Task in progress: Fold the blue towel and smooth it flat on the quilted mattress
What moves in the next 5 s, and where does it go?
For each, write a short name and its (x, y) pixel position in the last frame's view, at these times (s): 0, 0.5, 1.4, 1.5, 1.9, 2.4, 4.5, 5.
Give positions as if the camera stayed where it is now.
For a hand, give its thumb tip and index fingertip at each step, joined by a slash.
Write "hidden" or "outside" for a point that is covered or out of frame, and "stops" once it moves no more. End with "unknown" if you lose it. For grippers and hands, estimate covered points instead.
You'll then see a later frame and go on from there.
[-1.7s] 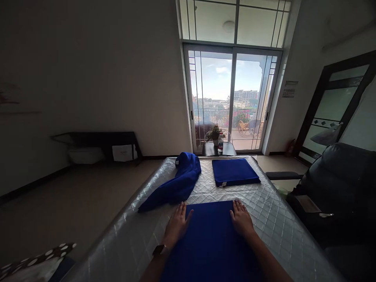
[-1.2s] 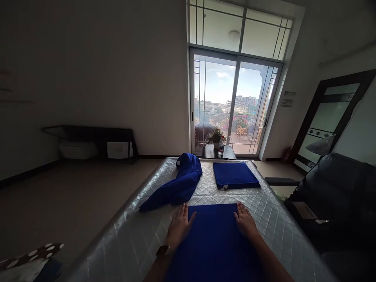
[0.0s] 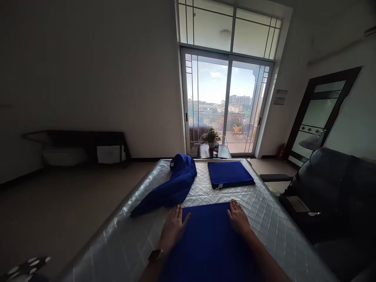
blue towel: (207, 243) (206, 243) (206, 245) (206, 245) (207, 242) (207, 245) outside outside
left hand: (190, 215)/(181, 207) (187, 214)/(181, 207) (178, 210)/(180, 207) stops

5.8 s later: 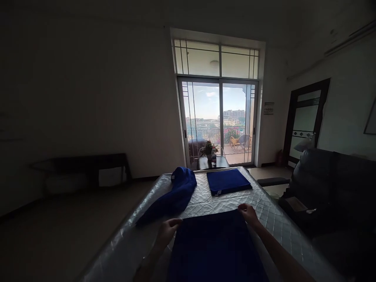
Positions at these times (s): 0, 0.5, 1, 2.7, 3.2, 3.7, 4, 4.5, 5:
blue towel: (214, 249) (211, 241) (212, 245) stops
left hand: (182, 223)/(183, 223) (184, 216)/(187, 216) (187, 215)/(190, 212) (197, 220)/(193, 213) (195, 219)/(188, 213) (195, 220)/(188, 213) (199, 220)/(192, 212) (231, 219)/(226, 210) unknown
right hand: (237, 208)/(237, 209) (235, 204)/(232, 204) (235, 204)/(233, 203) (231, 214)/(232, 205) (230, 214)/(231, 205) (229, 218)/(231, 209) stops

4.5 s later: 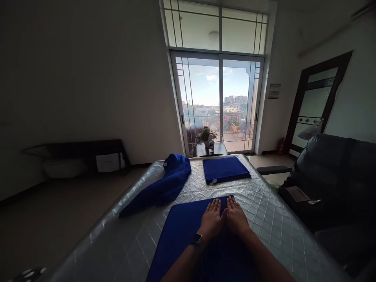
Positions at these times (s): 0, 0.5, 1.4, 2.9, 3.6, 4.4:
right hand: (227, 211)/(228, 200) (224, 209)/(227, 199) (223, 206)/(226, 196) (225, 215)/(227, 203) (226, 218)/(228, 205) (227, 227)/(230, 213)

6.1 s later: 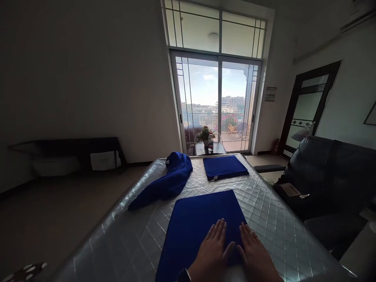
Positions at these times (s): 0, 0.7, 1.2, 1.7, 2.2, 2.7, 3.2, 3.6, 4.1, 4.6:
left hand: (231, 246)/(227, 225) (177, 264)/(176, 241) unknown
right hand: (237, 247)/(237, 229) (237, 246)/(238, 228) (233, 235)/(232, 220) (229, 225)/(231, 212) (232, 223)/(233, 211) (231, 222)/(232, 210) (225, 205)/(228, 196) (228, 207)/(228, 197) (227, 205)/(229, 196) (224, 198)/(226, 190)

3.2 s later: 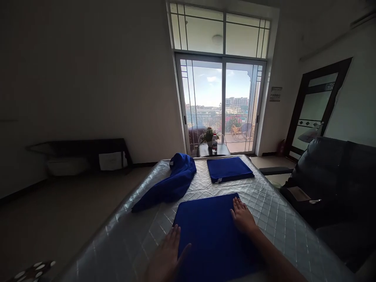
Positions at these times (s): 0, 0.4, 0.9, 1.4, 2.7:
left hand: (192, 245)/(182, 227) (241, 221)/(235, 207) (191, 216)/(186, 206) unknown
right hand: (231, 209)/(234, 199) (233, 211)/(233, 200) (232, 210)/(234, 199) (229, 201)/(231, 193) (230, 201)/(232, 193)

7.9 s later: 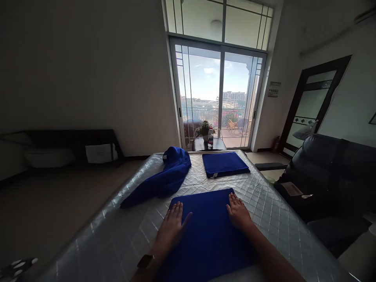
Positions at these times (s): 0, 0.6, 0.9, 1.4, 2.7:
left hand: (190, 216)/(181, 205) (188, 216)/(182, 205) (214, 219)/(210, 205) (207, 226)/(201, 211) (221, 257)/(220, 229)
right hand: (228, 205)/(230, 195) (230, 218)/(232, 205) (230, 218)/(232, 205) (231, 218)/(232, 205) (238, 243)/(237, 224)

